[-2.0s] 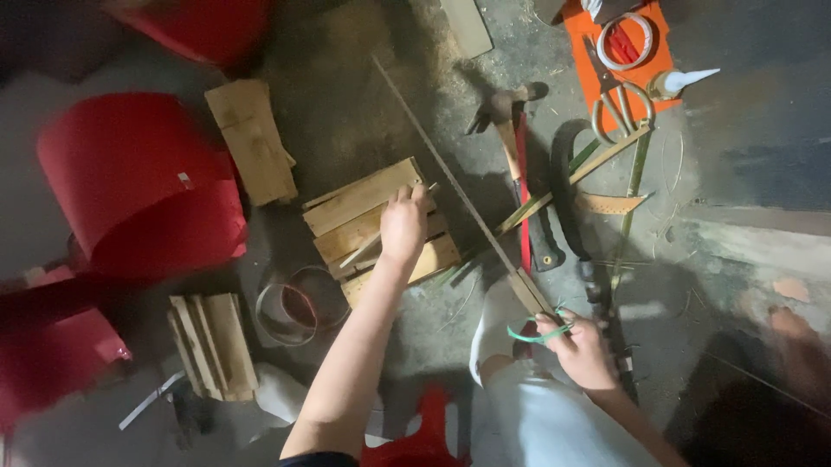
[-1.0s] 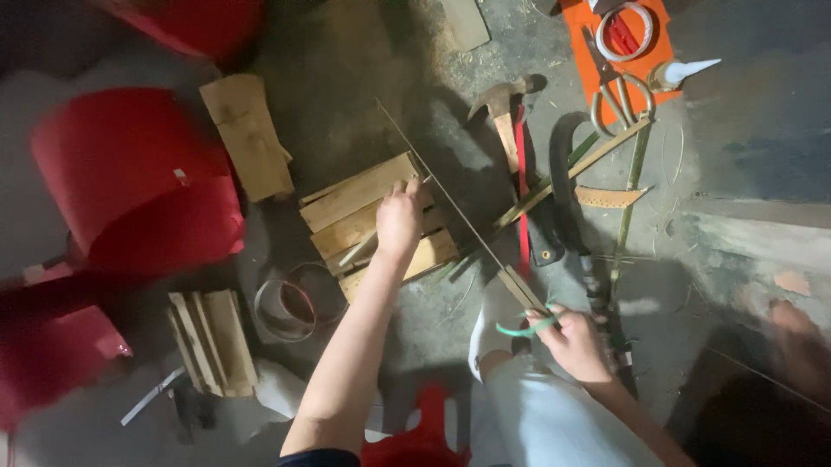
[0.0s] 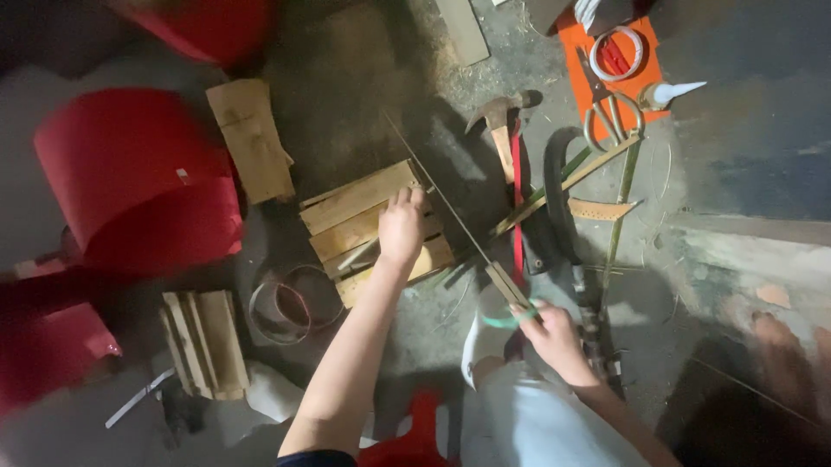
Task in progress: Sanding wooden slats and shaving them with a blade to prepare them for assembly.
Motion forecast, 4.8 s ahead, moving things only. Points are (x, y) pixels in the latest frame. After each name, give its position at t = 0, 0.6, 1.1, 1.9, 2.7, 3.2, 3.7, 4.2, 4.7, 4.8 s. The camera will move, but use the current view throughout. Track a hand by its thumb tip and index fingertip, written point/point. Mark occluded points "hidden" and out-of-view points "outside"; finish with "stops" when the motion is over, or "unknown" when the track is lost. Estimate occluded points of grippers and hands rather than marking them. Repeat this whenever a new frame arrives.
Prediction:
hand saw with green cord: (467, 233) (478, 246) (469, 231) (468, 233) (477, 245) (483, 248) (472, 233) (475, 242) (477, 249) (475, 241)
right hand: (515, 311)/(517, 325) (526, 332)/(536, 345) (509, 300)/(518, 317) (501, 303)/(511, 319) (514, 311)/(525, 324) (524, 316)/(532, 331) (507, 291)/(513, 305) (510, 304)/(526, 320) (515, 319)/(526, 327) (514, 313)/(525, 322)

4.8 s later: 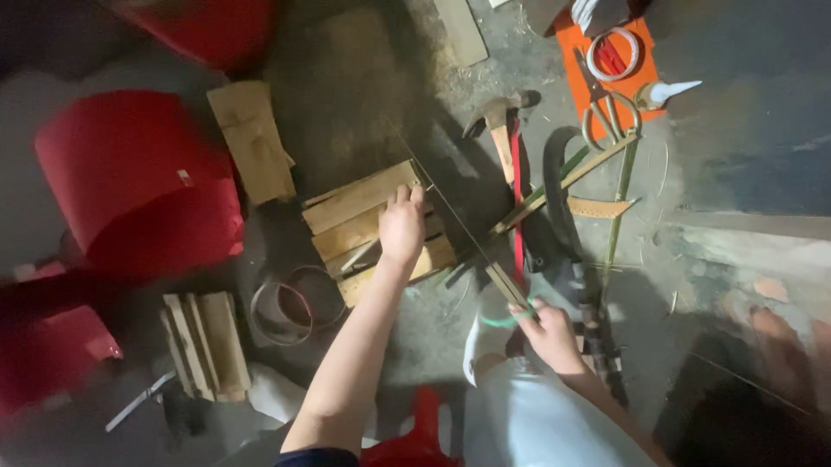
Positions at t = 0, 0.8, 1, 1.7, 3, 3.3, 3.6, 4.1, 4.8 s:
hand saw with green cord: (473, 240) (468, 235) (473, 238) (471, 239) (475, 242) (472, 240) (463, 226) (473, 228) (490, 173)
pale wooden slat: (377, 240) (376, 240) (378, 240) (377, 240) (382, 239) (383, 241) (386, 242) (391, 238) (372, 280)
left hand: (414, 205)/(416, 196) (416, 204)/(418, 200) (417, 207)/(419, 200) (416, 205)/(418, 200) (420, 208)/(423, 205) (419, 208)/(422, 201) (424, 206)/(427, 203) (426, 205)/(427, 196) (387, 262)/(367, 222)
right hand: (512, 311)/(523, 320) (505, 297)/(514, 312) (513, 314)/(522, 336) (509, 296)/(513, 308) (520, 305)/(527, 325) (521, 308)/(533, 335) (520, 309)/(533, 338) (540, 313)/(541, 335) (538, 251)/(550, 229)

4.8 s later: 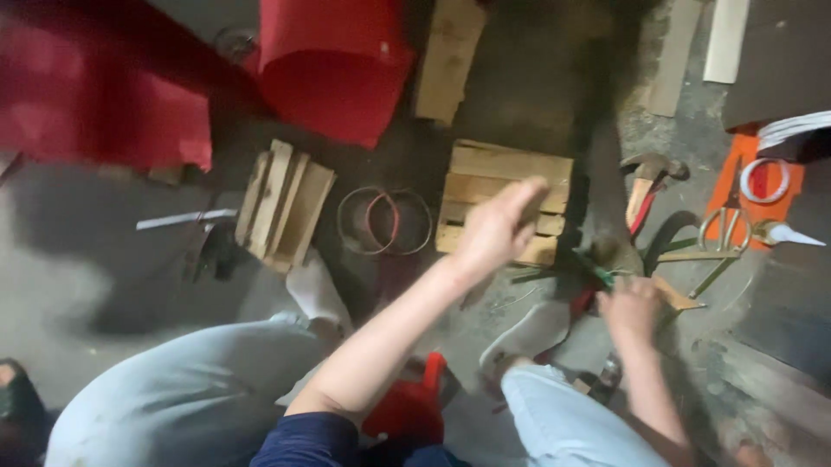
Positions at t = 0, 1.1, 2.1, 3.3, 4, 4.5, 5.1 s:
pale wooden slat: (509, 233) (341, 182) (422, 201) (463, 195) (470, 178) (418, 186) (452, 202)
reddish sandpaper piece: (399, 272) (386, 270) (492, 161) (497, 158) (527, 177) (440, 185) (528, 138)
left hand: (531, 227)/(545, 183) (281, 105)/(297, 100) (412, 166)/(429, 198) (462, 228)/(477, 173) (465, 238)/(477, 180) (413, 260)/(438, 190) (416, 256)/(446, 205)
right hand: (598, 295)/(618, 282) (397, 234)/(376, 204) (481, 145)/(490, 146) (539, 150)/(570, 125) (506, 169)/(578, 142) (427, 185)/(469, 134) (502, 154)/(529, 112)

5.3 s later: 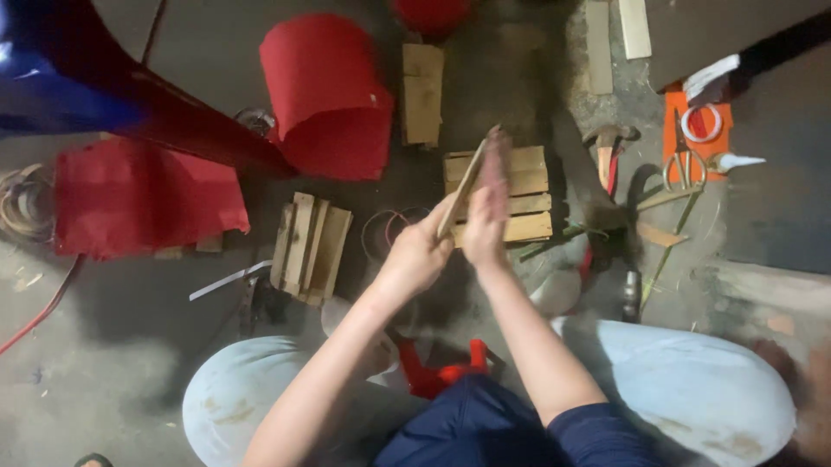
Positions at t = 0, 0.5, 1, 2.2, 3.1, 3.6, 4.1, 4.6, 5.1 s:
pale wooden slat: (465, 185) (468, 208) (464, 212) (452, 215) (450, 226) (447, 192) (462, 206) (417, 178) (380, 181)
reddish sandpaper piece: (496, 173) (500, 171) (497, 156) (464, 207) (502, 166) (482, 197) (507, 169) (425, 195) (410, 234)
left hand: (452, 242)/(463, 196) (448, 251)/(461, 213) (444, 247)/(457, 209) (447, 213)/(459, 200) (451, 222)/(462, 244) (447, 217)/(450, 204) (457, 222)/(462, 238) (400, 192)/(424, 198) (352, 182)/(381, 161)
right hand: (493, 175)/(501, 133) (500, 181)/(504, 149) (509, 182)/(497, 163) (443, 215)/(468, 179) (505, 178)/(494, 168) (498, 183)/(494, 185) (486, 180)/(505, 140) (409, 217)/(416, 172) (408, 253)/(405, 223)

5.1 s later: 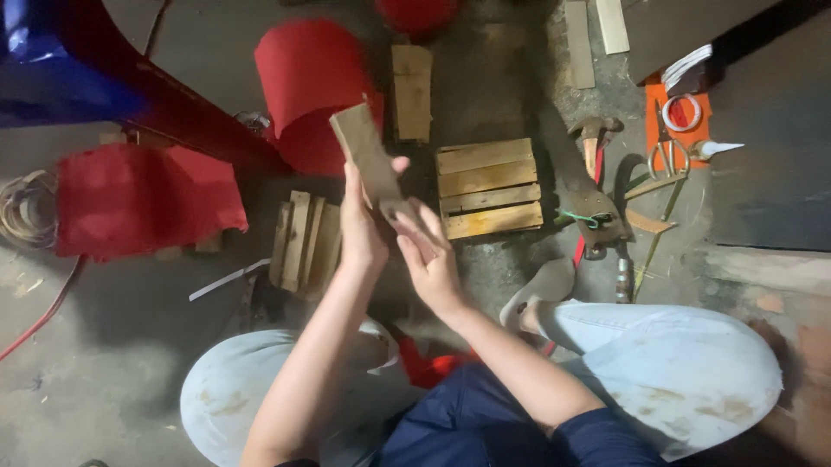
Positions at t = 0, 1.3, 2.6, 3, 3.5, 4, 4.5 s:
pale wooden slat: (373, 169) (320, 172) (422, 217) (393, 212) (370, 212) (325, 204) (383, 206)
reddish sandpaper piece: (403, 218) (406, 220) (446, 167) (435, 171) (448, 220) (388, 261) (402, 249)
left hand: (345, 169)/(373, 151) (304, 147)/(297, 127) (408, 186)/(406, 169) (383, 172)/(389, 160) (348, 158)/(402, 159) (305, 163)/(326, 177) (384, 182)/(388, 180)
right hand: (401, 236)/(397, 207) (393, 252)/(382, 229) (435, 192)/(428, 169) (442, 203)/(436, 184) (463, 224)/(459, 221) (391, 253)/(398, 243) (496, 201)/(495, 184)

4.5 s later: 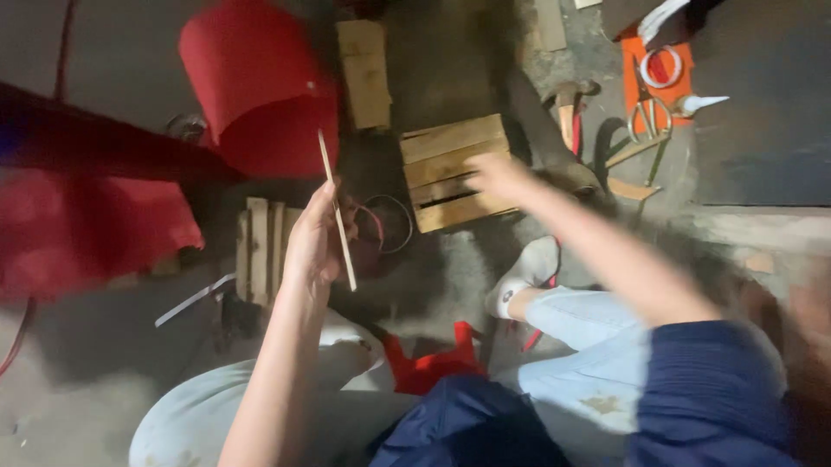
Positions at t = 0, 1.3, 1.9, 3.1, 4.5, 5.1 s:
pale wooden slat: (338, 210) (430, 203) (365, 227) (355, 249) (357, 251) (370, 242)
curved hooked machete: (602, 175) (742, 173) (384, 264) (383, 268) (503, 234) (378, 272)
left hand: (334, 185)/(342, 179) (419, 185)/(428, 178) (362, 206)/(380, 193) (354, 227)/(375, 206) (355, 236)/(365, 212) (361, 228)/(374, 205)
right hand: (468, 184)/(466, 165) (730, 279)/(758, 264) (431, 320)/(462, 322) (430, 331)/(462, 332) (514, 270)/(516, 292) (423, 328)/(434, 291)

